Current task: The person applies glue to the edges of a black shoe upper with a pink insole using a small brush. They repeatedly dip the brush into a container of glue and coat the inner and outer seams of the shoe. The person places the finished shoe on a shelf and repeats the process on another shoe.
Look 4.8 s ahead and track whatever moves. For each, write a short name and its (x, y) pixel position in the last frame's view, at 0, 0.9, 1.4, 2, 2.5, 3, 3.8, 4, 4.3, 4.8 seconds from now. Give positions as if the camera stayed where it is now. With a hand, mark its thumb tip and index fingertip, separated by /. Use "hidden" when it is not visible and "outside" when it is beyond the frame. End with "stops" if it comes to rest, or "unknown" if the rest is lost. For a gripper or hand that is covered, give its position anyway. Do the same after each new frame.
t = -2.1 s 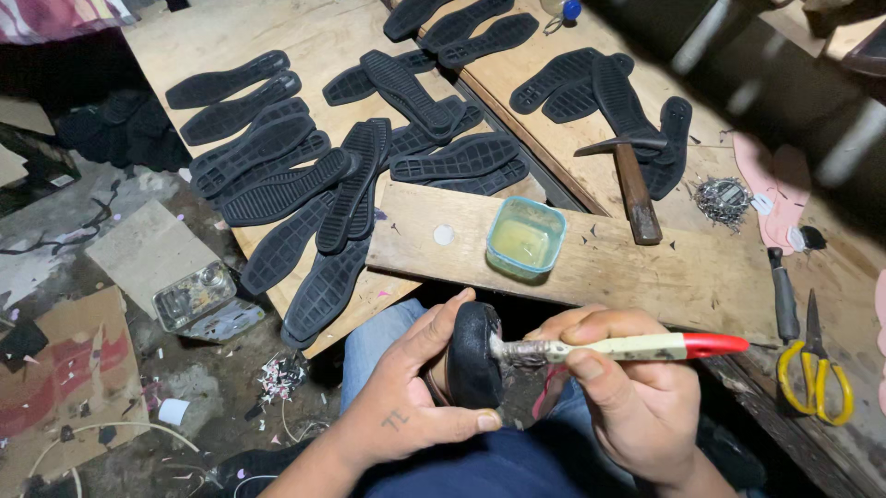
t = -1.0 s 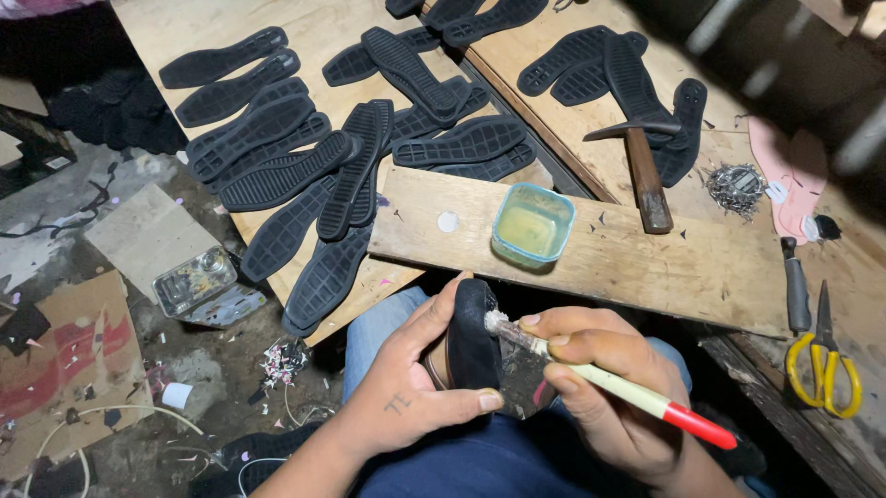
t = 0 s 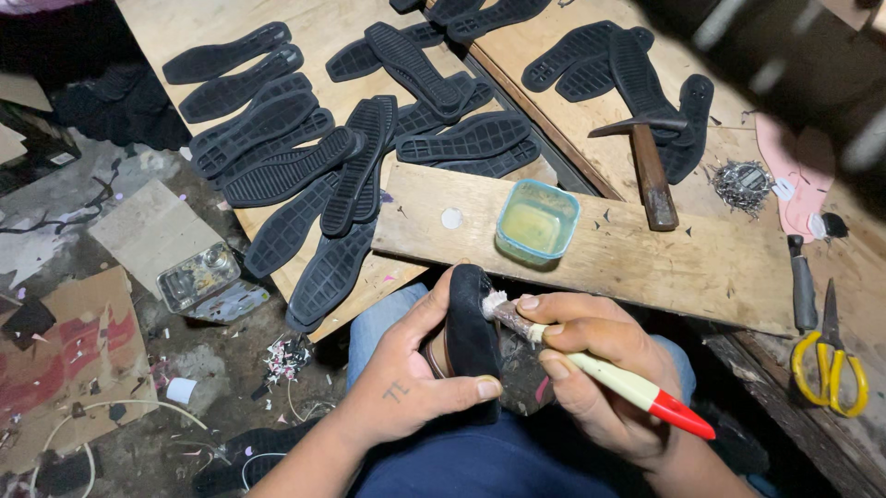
black shoe with brown strap and pink insole: (469, 339) (493, 339) (495, 343) (491, 341) (488, 346) (496, 359) (497, 367) stops
glue brush with cream and red handle: (599, 369) (607, 310) (610, 314) (612, 325) (612, 349) (604, 341) (607, 345) (609, 351) (629, 347) (605, 344)
left hand: (491, 393)/(470, 271) (502, 363)/(449, 227) (504, 365)/(452, 229) (502, 357)/(448, 227) (494, 351)/(441, 229) (465, 315)/(467, 226) (471, 327)/(474, 231) (468, 326)/(471, 233) stops
right hand: (553, 359)/(558, 331) (556, 303)/(567, 273) (559, 307)/(567, 280) (563, 322)/(569, 295) (570, 345)/(569, 323) (560, 333)/(563, 302) (561, 339)/(555, 310) (564, 350)/(556, 323) (575, 340)/(567, 316) (557, 344)/(551, 315)

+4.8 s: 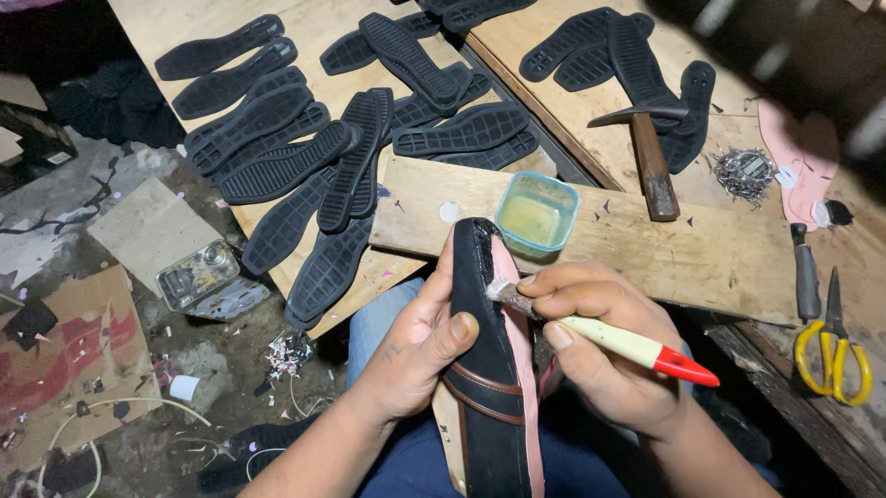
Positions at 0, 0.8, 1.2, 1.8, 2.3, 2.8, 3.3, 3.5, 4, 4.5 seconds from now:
black shoe with brown strap and pink insole: (494, 362) (487, 360) (476, 363) (449, 343) (478, 345) (475, 346) (474, 349) (472, 349) (470, 348) (471, 341)
glue brush with cream and red handle: (604, 335) (605, 365) (559, 209) (617, 228) (643, 274) (623, 287) (611, 304) (608, 308) (605, 325) (604, 351)
left hand: (464, 320)/(471, 232) (453, 313)/(459, 239) (431, 363)/(467, 292) (429, 317)/(451, 267) (474, 344)/(483, 270) (473, 343)/(478, 270) (469, 332)/(483, 269) (468, 327)/(483, 270) (463, 322)/(480, 268) (459, 316)/(474, 260)
right hand: (556, 336)/(549, 307) (566, 356)/(555, 340) (549, 224)/(555, 207) (593, 235)/(586, 233) (593, 280)/(596, 257) (575, 292)/(577, 269) (566, 311)/(566, 286) (564, 315)/(563, 291) (558, 328)/(558, 303) (556, 348)/(558, 322)

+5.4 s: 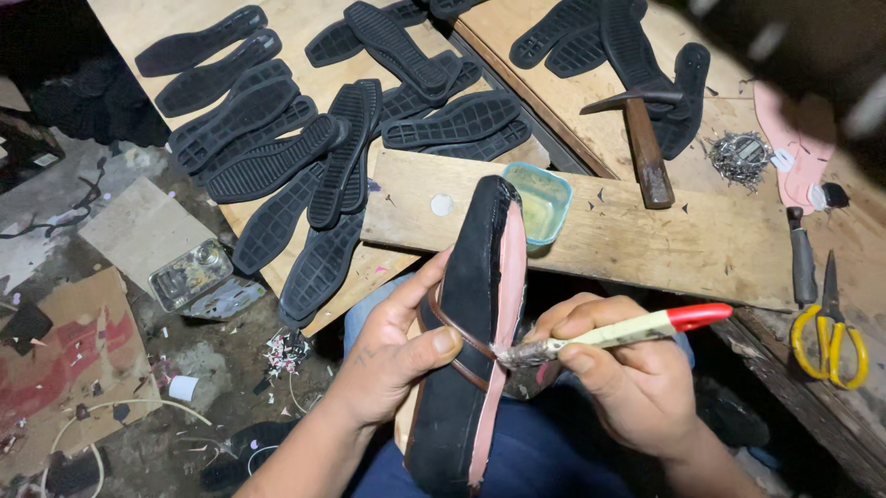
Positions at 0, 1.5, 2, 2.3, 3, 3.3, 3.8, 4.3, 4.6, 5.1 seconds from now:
black shoe with brown strap and pink insole: (468, 335) (451, 336) (449, 338) (444, 335) (445, 336) (443, 337) (441, 336) (441, 334) (440, 334) (438, 344)
glue brush with cream and red handle: (613, 335) (681, 315) (636, 343) (603, 362) (602, 361) (593, 368) (609, 360) (584, 362) (578, 368) (604, 373)
left hand: (453, 335)/(470, 253) (430, 371)/(471, 272) (427, 371)/(463, 275) (428, 364)/(459, 269) (431, 366)/(464, 269) (430, 361)/(461, 269) (426, 354)/(457, 268) (425, 350)/(458, 265) (428, 346)/(456, 264) (415, 345)/(457, 272)
right hand: (575, 355)/(565, 326) (611, 299)/(636, 271) (569, 314)/(606, 288) (544, 332)/(562, 305) (541, 332)/(572, 308) (530, 341)/(561, 316) (544, 334)/(569, 306) (524, 339)/(551, 315) (515, 344)/(536, 322) (546, 351)/(557, 326)

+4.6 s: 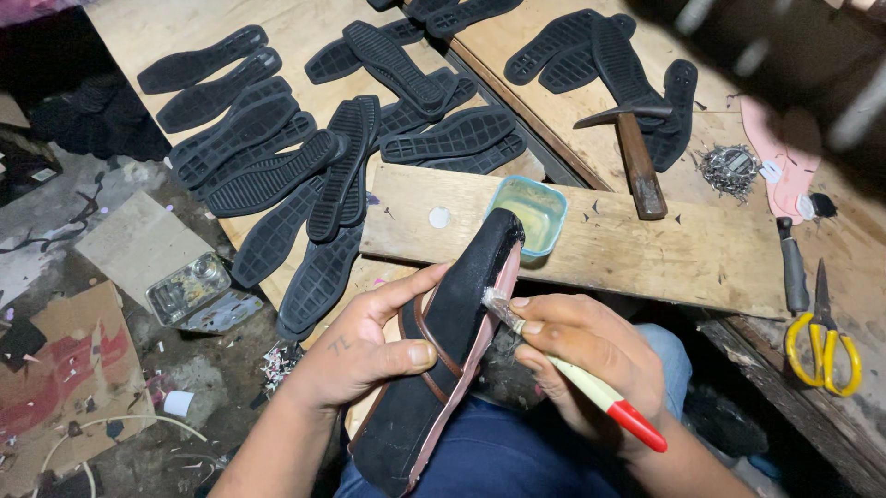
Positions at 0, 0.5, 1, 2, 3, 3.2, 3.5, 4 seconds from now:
black shoe with brown strap and pink insole: (440, 344) (439, 354) (437, 363) (446, 317) (464, 327) (463, 324) (459, 321) (394, 337)
glue brush with cream and red handle: (576, 373) (602, 378) (596, 367) (600, 356) (566, 369) (556, 375) (569, 373) (546, 206)
left hand: (429, 356)/(455, 275) (416, 355)/(456, 283) (406, 387)/(459, 305) (444, 378)/(450, 265) (466, 386)/(466, 271) (465, 383)/(463, 270) (453, 372)/(449, 270) (354, 334)/(391, 291)
right hand: (515, 352)/(534, 329) (545, 358)/(555, 332) (548, 334)/(568, 317) (542, 322)/(569, 296) (517, 331)/(536, 310) (511, 333)/(526, 313) (522, 339)/(531, 321) (532, 219)/(539, 207)

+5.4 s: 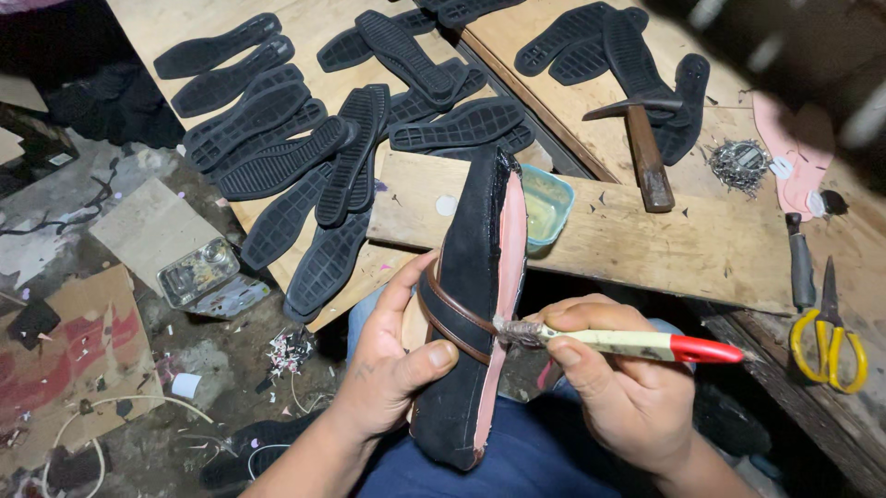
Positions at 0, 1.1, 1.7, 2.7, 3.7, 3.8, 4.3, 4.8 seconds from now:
black shoe with brown strap and pink insole: (471, 310) (470, 310) (469, 310) (467, 309) (464, 306) (463, 306) (452, 293) (465, 313)
glue brush with cream and red handle: (619, 343) (583, 369) (586, 365) (597, 348) (564, 413) (562, 411) (547, 403) (596, 371)
left hand: (447, 348)/(448, 258) (448, 322)/(451, 266) (445, 319)/(451, 266) (454, 325)/(447, 268) (449, 318)/(439, 271) (447, 316)/(439, 270) (450, 330)/(414, 266) (449, 335)/(442, 274)
right hand: (566, 350)/(560, 319) (526, 353)/(531, 326) (533, 356)/(537, 327) (544, 366)/(540, 346) (510, 371)/(529, 351) (509, 373)/(528, 354) (502, 372)/(523, 350) (535, 367)/(542, 348)

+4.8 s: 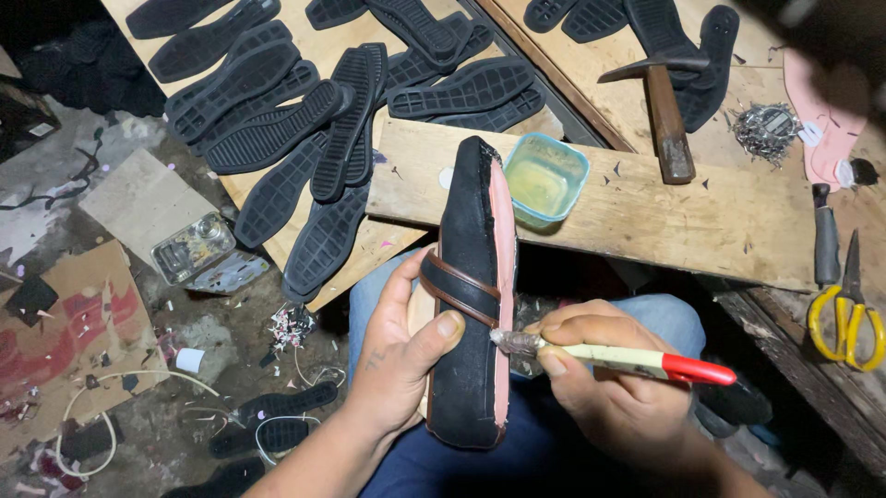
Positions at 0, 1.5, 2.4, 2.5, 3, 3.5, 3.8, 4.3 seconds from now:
black shoe with brown strap and pink insole: (471, 293) (427, 286) (469, 244) (470, 246) (473, 250) (464, 246) stops
glue brush with cream and red handle: (613, 357) (562, 170) (610, 348) (618, 358) (604, 371) (610, 363) (633, 363) (614, 365)
left hand: (455, 317)/(445, 251) (375, 314)/(424, 271) (452, 303)/(436, 229) (453, 305)/(436, 231) (461, 311)/(434, 233) (461, 310)/(425, 233) (461, 313)/(432, 234) (461, 306)/(430, 232)
right hand: (546, 352)/(555, 332) (548, 181)/(574, 137) (560, 333)/(565, 303) (557, 341)/(556, 321) (543, 344)/(563, 311) (545, 367)/(554, 333) (567, 352)/(572, 318) (550, 359)/(555, 323)

